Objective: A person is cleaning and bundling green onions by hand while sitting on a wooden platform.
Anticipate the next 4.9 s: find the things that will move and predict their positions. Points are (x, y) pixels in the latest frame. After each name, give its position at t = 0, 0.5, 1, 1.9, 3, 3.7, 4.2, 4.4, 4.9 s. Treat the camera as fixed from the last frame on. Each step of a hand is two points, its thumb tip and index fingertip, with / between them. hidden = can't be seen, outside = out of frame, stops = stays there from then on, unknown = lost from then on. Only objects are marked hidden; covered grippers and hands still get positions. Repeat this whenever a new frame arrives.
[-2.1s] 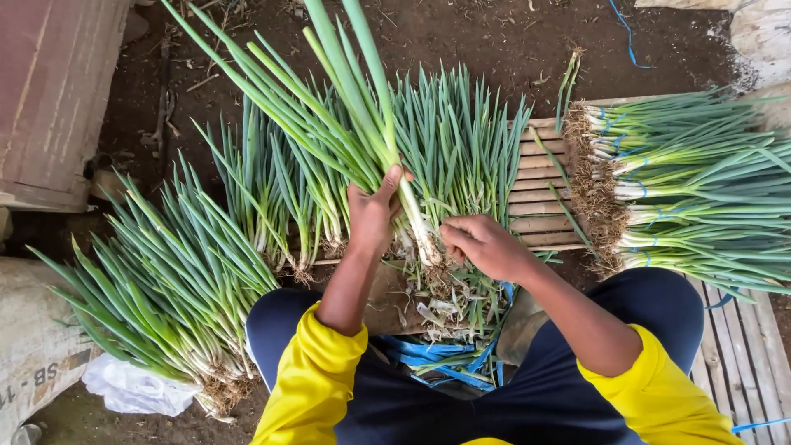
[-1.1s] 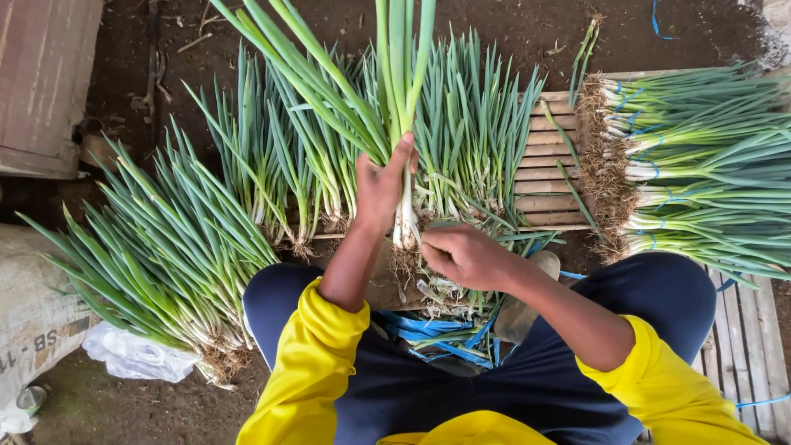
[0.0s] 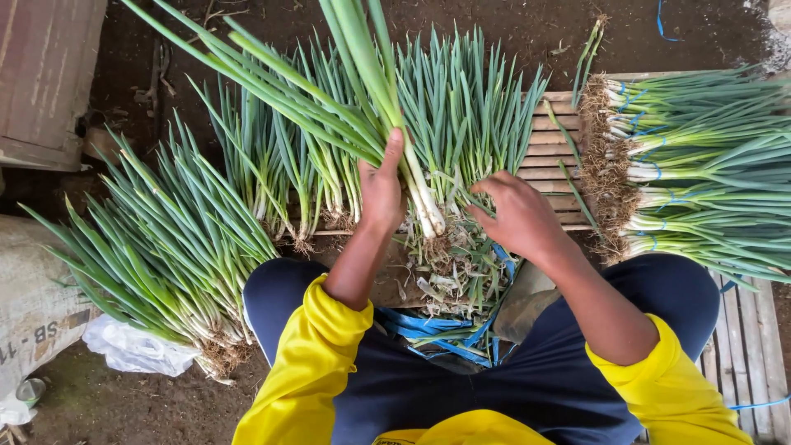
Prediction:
bunch of green onions: (378, 121) (426, 142) (420, 142) (400, 131) (404, 136) (389, 118) (383, 120) (392, 121) (417, 137)
left hand: (397, 142)/(377, 151) (442, 175)/(438, 161) (433, 177)/(438, 171) (411, 141)/(409, 159) (418, 154)/(433, 174) (388, 128)/(413, 136) (383, 135)/(411, 136) (392, 137)/(419, 139) (431, 152)/(446, 145)
right hand: (473, 208)/(475, 192) (448, 197)/(452, 186) (452, 196)/(454, 191) (445, 212)/(450, 210) (429, 264)/(438, 268) (444, 260)/(472, 273) (429, 252)/(449, 270) (423, 256)/(441, 271) (435, 231)/(439, 248)

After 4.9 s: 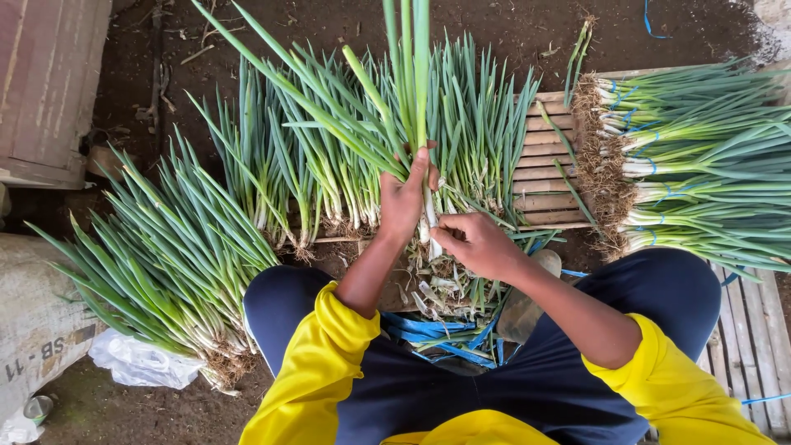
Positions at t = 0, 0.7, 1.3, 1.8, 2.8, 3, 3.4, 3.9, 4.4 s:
bunch of green onions: (408, 138) (405, 131) (398, 134) (358, 115) (422, 150) (431, 152) (424, 150) (432, 155) (417, 144)
left hand: (422, 153)/(437, 145) (415, 154)/(433, 179) (409, 158)/(421, 162) (366, 127)/(389, 123) (439, 159)/(443, 163) (446, 162)/(447, 171) (422, 166)/(398, 162) (451, 179)/(427, 152) (427, 166)/(427, 155)
right hand: (430, 230)/(434, 246) (420, 242)/(429, 260) (415, 262)/(431, 276) (418, 267)/(440, 289) (427, 209)/(448, 196) (432, 219)/(449, 198) (455, 215)/(444, 206) (453, 222)/(455, 202) (445, 229)/(442, 209)

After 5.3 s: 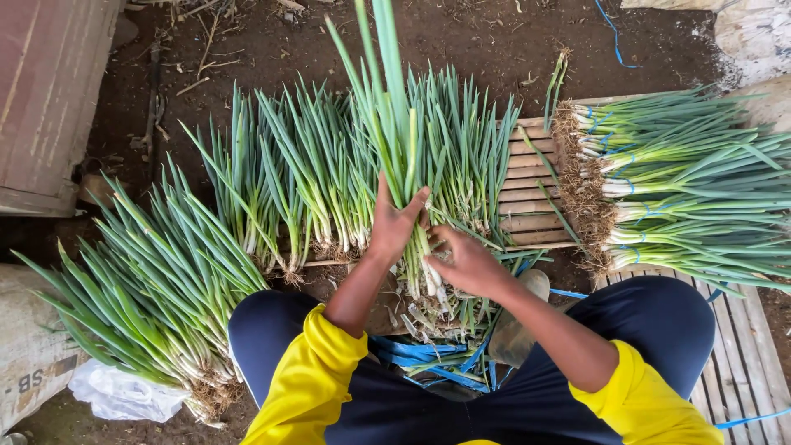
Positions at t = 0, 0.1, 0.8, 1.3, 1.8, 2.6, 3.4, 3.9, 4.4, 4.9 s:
bunch of green onions: (400, 176) (412, 175) (431, 175) (432, 179) (430, 189) (435, 199) (435, 197) (438, 205) (438, 216) (445, 225)
left hand: (428, 188)/(384, 170) (430, 196)/(407, 166) (434, 209)/(434, 198) (436, 212)/(440, 197) (434, 214)/(422, 190) (414, 224)/(423, 191) (433, 229)/(428, 201) (432, 238)/(429, 214) (425, 253)/(424, 227) (428, 257)/(429, 234)
right hand: (429, 254)/(431, 236) (439, 229)/(439, 222) (449, 189)/(444, 189) (442, 188)/(450, 193) (465, 194)/(469, 187) (455, 209)/(455, 209) (445, 206)/(449, 211) (473, 177)/(478, 188) (542, 139)/(537, 132) (552, 149)/(548, 151)

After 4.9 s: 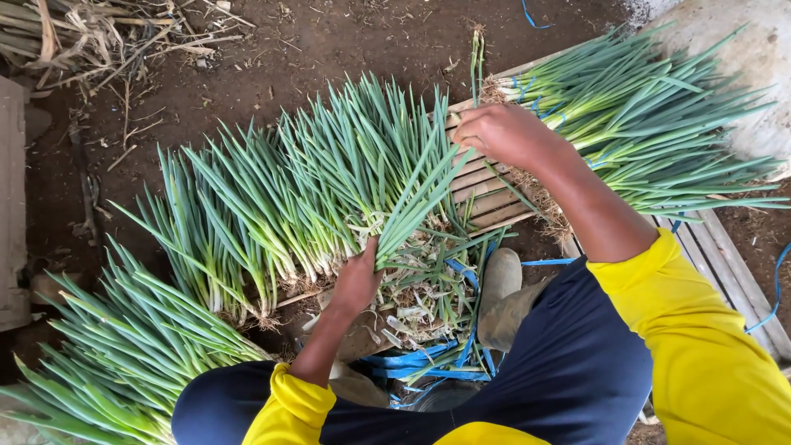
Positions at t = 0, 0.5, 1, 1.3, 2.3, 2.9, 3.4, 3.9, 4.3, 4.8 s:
bunch of green onions: (392, 237) (392, 239) (396, 240) (397, 238) (400, 239) (400, 238) (401, 235) (333, 231) (330, 230) (339, 235)
left hand: (384, 274)/(379, 250) (385, 276)/(382, 248) (389, 275)/(385, 244) (388, 274)/(385, 246) (396, 273)/(391, 246) (391, 271)/(387, 242) (402, 267)/(388, 234) (345, 228)/(350, 235) (324, 223)/(353, 227) (335, 224)/(335, 234)
right hand: (463, 142)/(461, 144) (462, 143)/(462, 146) (468, 120)/(468, 124) (451, 137)/(449, 137) (454, 127)/(454, 125) (497, 112)/(483, 101) (501, 105)/(493, 119) (446, 191)/(455, 197) (362, 305)/(379, 279) (368, 329)/(364, 306)

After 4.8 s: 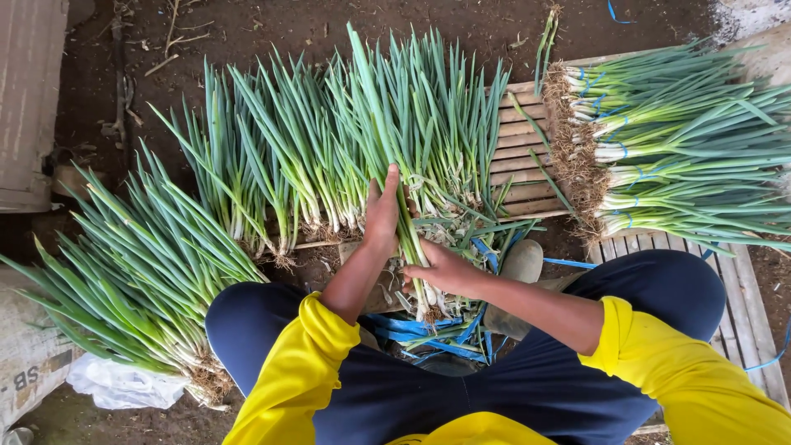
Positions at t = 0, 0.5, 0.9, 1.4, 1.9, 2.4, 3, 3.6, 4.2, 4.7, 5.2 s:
bunch of green onions: (391, 179) (419, 180) (395, 169) (395, 185) (312, 155) (278, 116) (209, 86) (199, 73) (186, 91) (258, 127) (313, 150)
left hand: (391, 167)/(381, 180) (439, 194)/(431, 201) (411, 182)/(416, 186) (416, 203)/(414, 201) (335, 183)/(319, 165) (298, 138)/(286, 126) (234, 108)/(228, 93) (231, 90)/(213, 73) (223, 101)/(214, 86) (291, 157)/(301, 160) (343, 164)/(349, 183)
right hand: (404, 277)/(401, 255) (419, 237)/(411, 224) (410, 259)/(407, 237) (401, 263)/(414, 231) (415, 248)/(418, 243) (384, 243)/(390, 250) (348, 209)/(342, 211) (301, 179)/(293, 182) (351, 183)/(339, 182) (404, 212)/(403, 201) (394, 247)/(405, 235)

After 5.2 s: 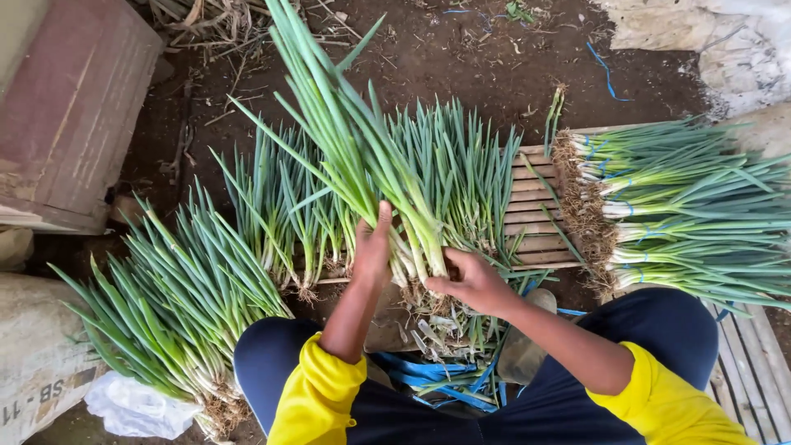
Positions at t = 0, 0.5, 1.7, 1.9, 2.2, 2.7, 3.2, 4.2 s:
bunch of green onions: (358, 192) (369, 190) (364, 189) (380, 194) (391, 198) (397, 204) stops
small bunch of thick green onions: (403, 192) (404, 184) (451, 184) (453, 190) (431, 197) (430, 209) stops
left hand: (384, 204)/(385, 222) (403, 213)/(397, 222) (398, 199)/(411, 209) (408, 209)/(424, 226) (403, 214)/(409, 229) (418, 227)/(417, 233) (418, 220)/(418, 231) (413, 217)/(403, 226)
right hand: (425, 280)/(433, 271) (416, 278)/(447, 245) (466, 221)/(453, 214) (465, 225)/(450, 218) (453, 237)/(434, 234) (447, 253)/(438, 252) (441, 248)/(429, 242) (426, 270)/(440, 240)

